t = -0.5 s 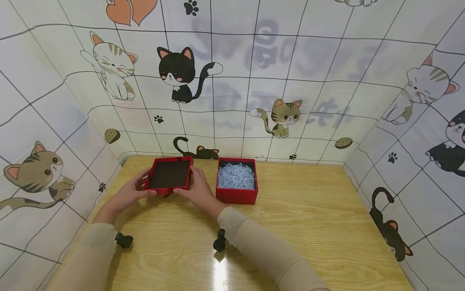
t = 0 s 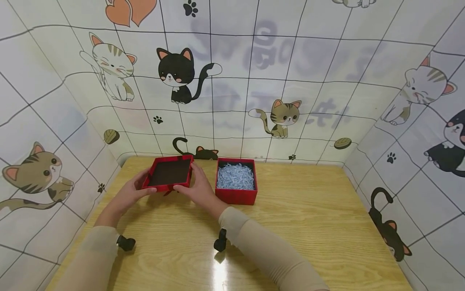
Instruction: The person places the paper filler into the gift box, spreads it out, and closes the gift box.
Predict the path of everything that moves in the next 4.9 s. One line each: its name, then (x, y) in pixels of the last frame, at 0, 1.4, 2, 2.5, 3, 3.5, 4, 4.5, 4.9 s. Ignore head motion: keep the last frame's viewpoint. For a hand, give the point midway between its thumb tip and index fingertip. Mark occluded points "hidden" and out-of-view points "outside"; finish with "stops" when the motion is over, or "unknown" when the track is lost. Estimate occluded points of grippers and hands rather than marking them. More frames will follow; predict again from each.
red gift box lid with ribbon bow: (169, 174) (194, 159) (216, 160) (231, 162) (234, 163) (236, 165) (237, 167) (238, 164) (238, 161)
left hand: (156, 177) (179, 164) (201, 167) (216, 167) (217, 167) (219, 169) (215, 167) stops
right hand: (185, 173) (212, 161) (235, 163) (250, 166) (253, 171) (260, 169) (261, 169) (261, 165) (261, 165)

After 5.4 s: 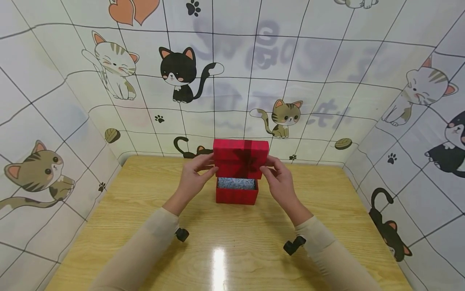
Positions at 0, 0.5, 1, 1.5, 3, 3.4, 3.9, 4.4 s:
red gift box lid with ribbon bow: (240, 159) (240, 162) (239, 164) (240, 163) (237, 168) (237, 171) (238, 174) (237, 176)
left hand: (220, 161) (221, 159) (220, 160) (222, 164) (223, 169) (224, 172) (225, 175) (225, 178)
right hand: (264, 162) (266, 157) (265, 159) (260, 168) (256, 171) (255, 174) (255, 177) (253, 179)

